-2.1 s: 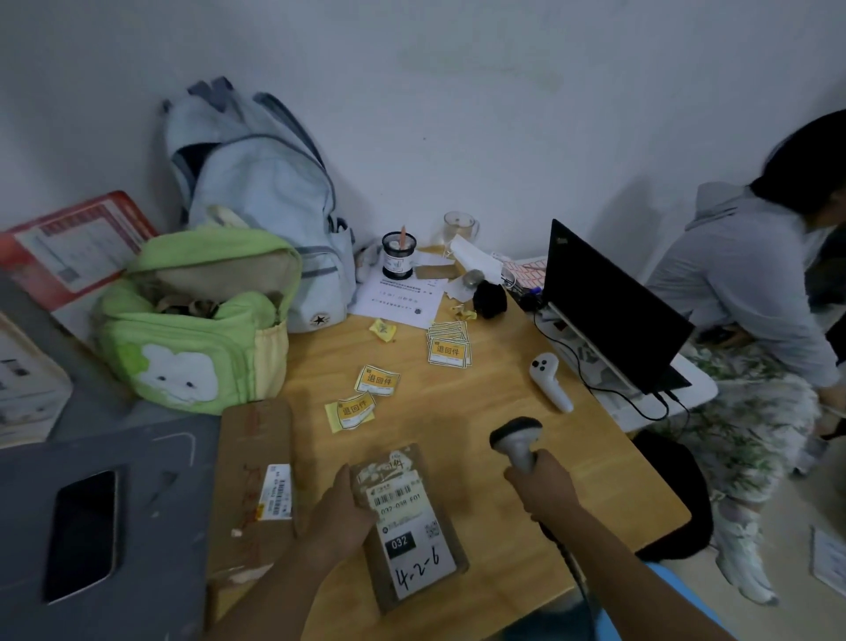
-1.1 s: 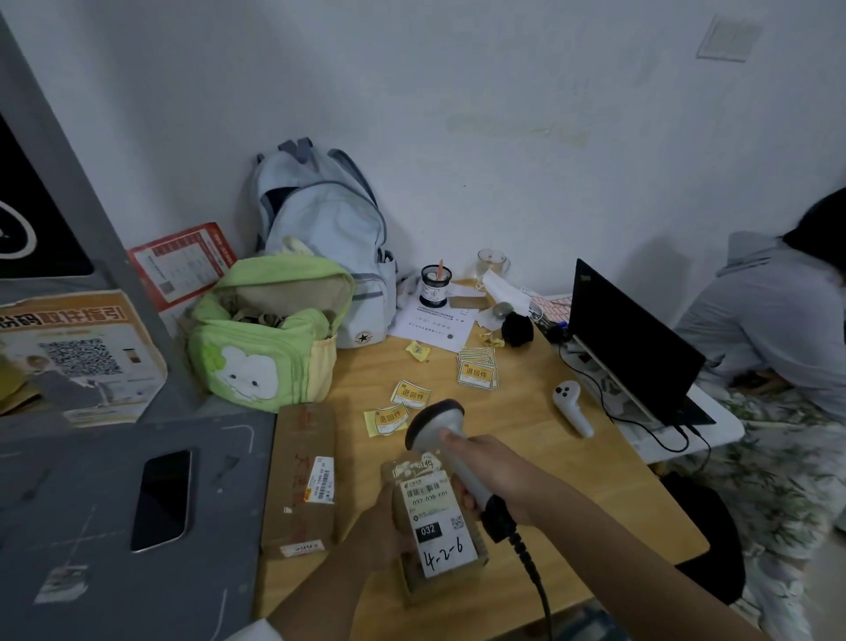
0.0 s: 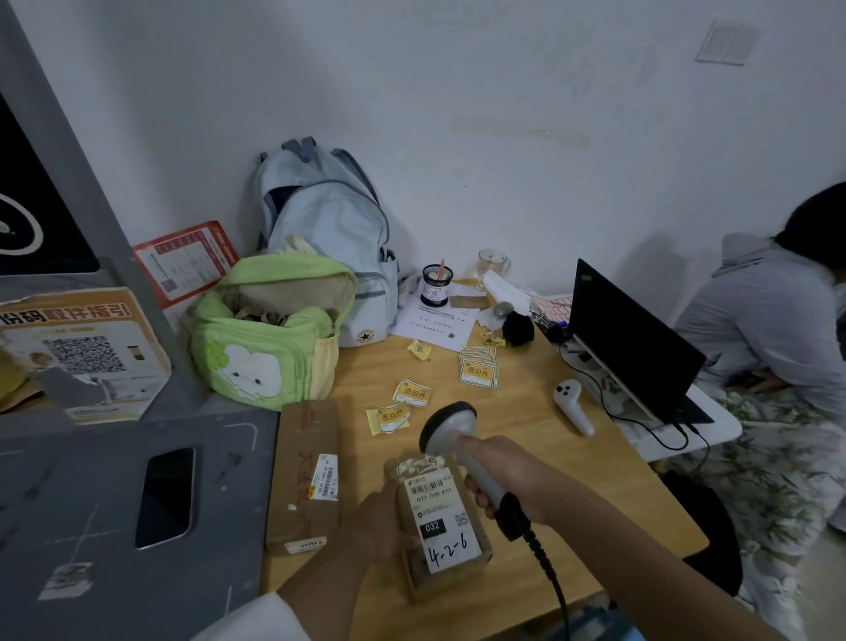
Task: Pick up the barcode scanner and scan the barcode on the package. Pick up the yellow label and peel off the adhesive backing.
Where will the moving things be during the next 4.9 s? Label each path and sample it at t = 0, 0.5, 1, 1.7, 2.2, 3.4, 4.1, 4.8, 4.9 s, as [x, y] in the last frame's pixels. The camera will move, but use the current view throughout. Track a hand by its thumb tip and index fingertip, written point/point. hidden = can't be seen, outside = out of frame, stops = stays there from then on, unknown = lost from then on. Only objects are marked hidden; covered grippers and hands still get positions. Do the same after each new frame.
gray and black barcode scanner: [468, 459] [495, 415] [532, 477] [531, 515] [525, 525] stops
cardboard package marked 4-2-6: [439, 522] [441, 518] [435, 480] stops
left hand: [425, 543]/[397, 473] [408, 523]/[397, 459] [400, 493]/[398, 479] [403, 477]/[398, 475] [398, 473]/[389, 469] [397, 416]/[386, 416] [391, 427]/[387, 426] [379, 421]/[374, 420] [384, 418]/[378, 422]
right hand: [451, 435]/[454, 473] [476, 410]/[481, 420] [507, 484]/[531, 480] [520, 513]/[539, 509] [518, 440]/[528, 443] [439, 426]/[439, 426] [441, 431]/[439, 433] stops

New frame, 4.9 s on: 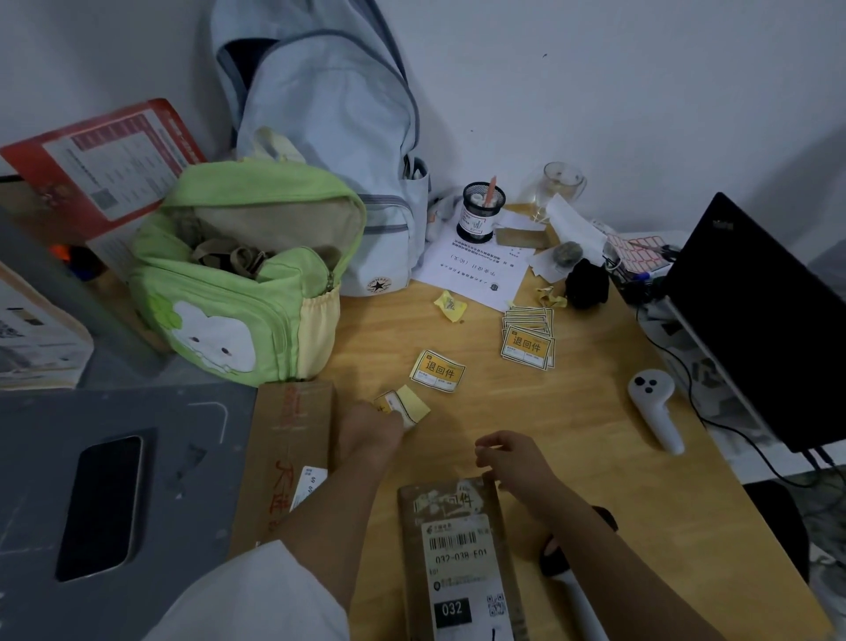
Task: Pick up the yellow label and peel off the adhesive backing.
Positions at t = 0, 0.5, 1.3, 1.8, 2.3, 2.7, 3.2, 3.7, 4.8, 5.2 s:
yellow return label: [438, 371] [438, 371] [444, 386] [496, 325] [572, 247] [614, 142] [652, 171] [723, 139] [636, 196] [537, 346]
pale yellow backing paper: hidden hidden hidden hidden hidden hidden hidden hidden [424, 285] [449, 323]
left hand: [395, 414]/[388, 414] [443, 420]/[452, 396] [438, 405]/[445, 399] [493, 343]/[501, 340] [601, 308]/[594, 242] [568, 110]/outside [612, 97]/[634, 123] [757, 160]/[728, 176] [420, 298]/[415, 278] [464, 353]/[449, 337]
right hand: [478, 450]/[475, 448] [496, 420]/[488, 423] [514, 440]/[508, 445] [513, 352]/[501, 359] [603, 295]/[570, 290] [698, 219]/[666, 197] [779, 179]/outside [665, 197]/[679, 257] [660, 256]/[678, 277] [554, 370]/[564, 387]

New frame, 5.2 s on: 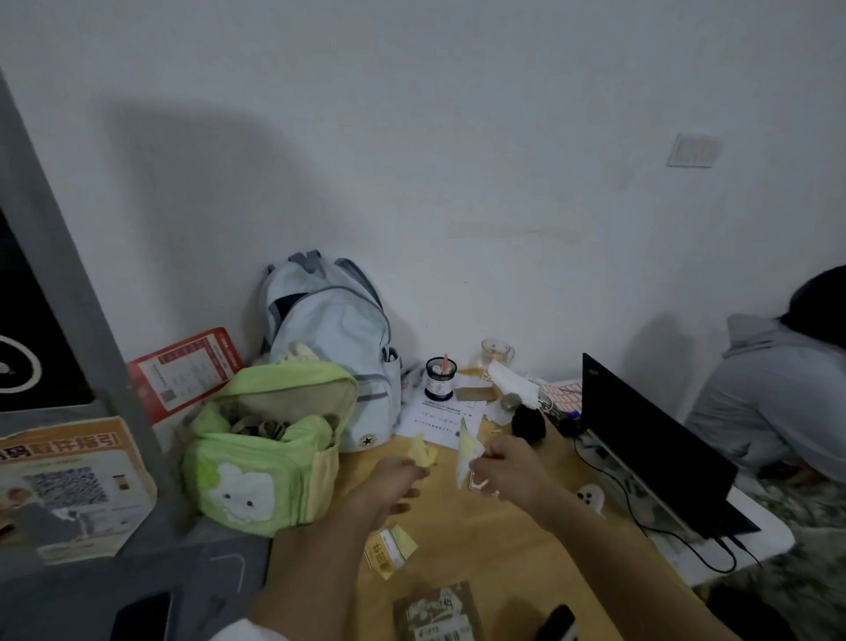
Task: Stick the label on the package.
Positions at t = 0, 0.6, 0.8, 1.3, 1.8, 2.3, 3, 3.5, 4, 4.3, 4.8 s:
cardboard package marked 4-2-6: [438, 617] [438, 617] [438, 617] [438, 617] [438, 617] [438, 617] outside [430, 585] [483, 507] [548, 493] outside
yellow return label: [468, 453] [470, 456] [461, 448] [438, 504] [436, 573] [436, 607] [435, 608] [425, 516] [468, 416] [536, 387] [691, 469]
pale yellow backing paper: [419, 451] [405, 488] [399, 501] [399, 501] [399, 501] [399, 501] [399, 501] [399, 501] hidden hidden hidden
left hand: [429, 468]/[420, 462] [476, 478]/[471, 447] [449, 447]/[448, 444] [420, 505]/[418, 507] [415, 579]/[407, 566] [418, 604]/[414, 596] [408, 603]/[399, 625] [406, 519]/[405, 532] [444, 429]/[433, 441] [503, 395]/[484, 406] [642, 461]/[621, 485]
right hand: [476, 464]/[482, 472] [466, 459]/[469, 473] [467, 450]/[463, 444] [462, 499]/[464, 487] [459, 566]/[462, 586] [454, 601]/[460, 617] [457, 626]/[461, 631] [447, 544]/[445, 531] [494, 452]/[492, 436] [566, 426]/[560, 441] [752, 554]/[722, 556]

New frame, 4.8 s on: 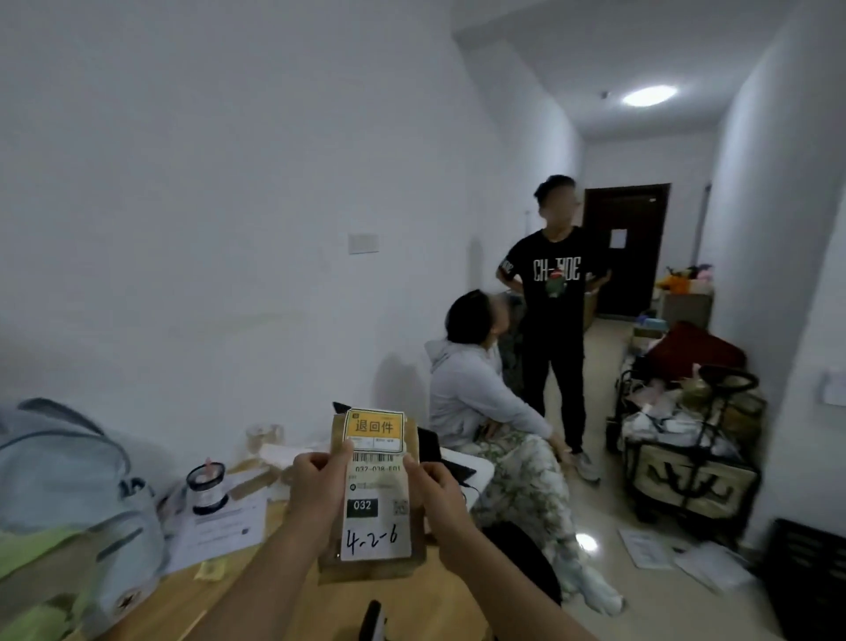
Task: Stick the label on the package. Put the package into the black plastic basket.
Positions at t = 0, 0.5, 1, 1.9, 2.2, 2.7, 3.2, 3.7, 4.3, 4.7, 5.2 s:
cardboard package marked 4-2-6: [374, 497] [692, 570] outside outside outside outside outside outside outside outside outside
yellow return label: [374, 431] [667, 474] outside outside outside outside outside outside outside outside [845, 447]
left hand: [349, 440]/[349, 464] [635, 483]/[619, 496] outside outside outside outside outside outside outside outside/[845, 396] [834, 445]/[830, 457]
right hand: [405, 457]/[403, 471] [712, 534]/[713, 542] outside outside outside outside outside outside outside outside outside

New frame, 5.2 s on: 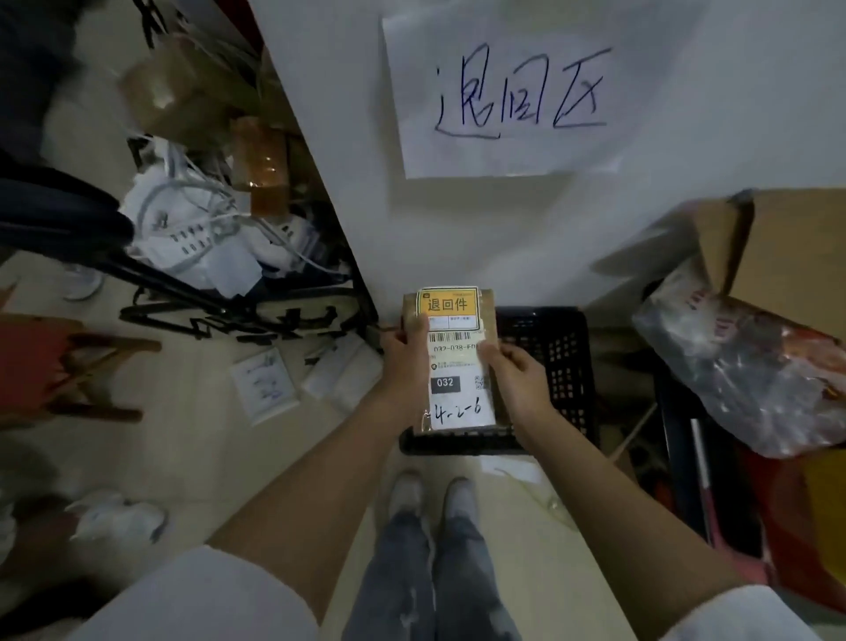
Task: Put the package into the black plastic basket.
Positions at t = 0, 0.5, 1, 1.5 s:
cardboard package marked 4-2-6: [455, 362] [449, 394] [443, 397] [446, 402]
yellow return label: [448, 308] [447, 362] [438, 372] [444, 379]
left hand: [422, 317]/[419, 334] [429, 378]/[427, 374] [427, 389]/[424, 384] [433, 396]/[432, 392]
right hand: [483, 349]/[481, 351] [460, 388]/[465, 385] [460, 394]/[460, 389] [460, 406]/[459, 398]

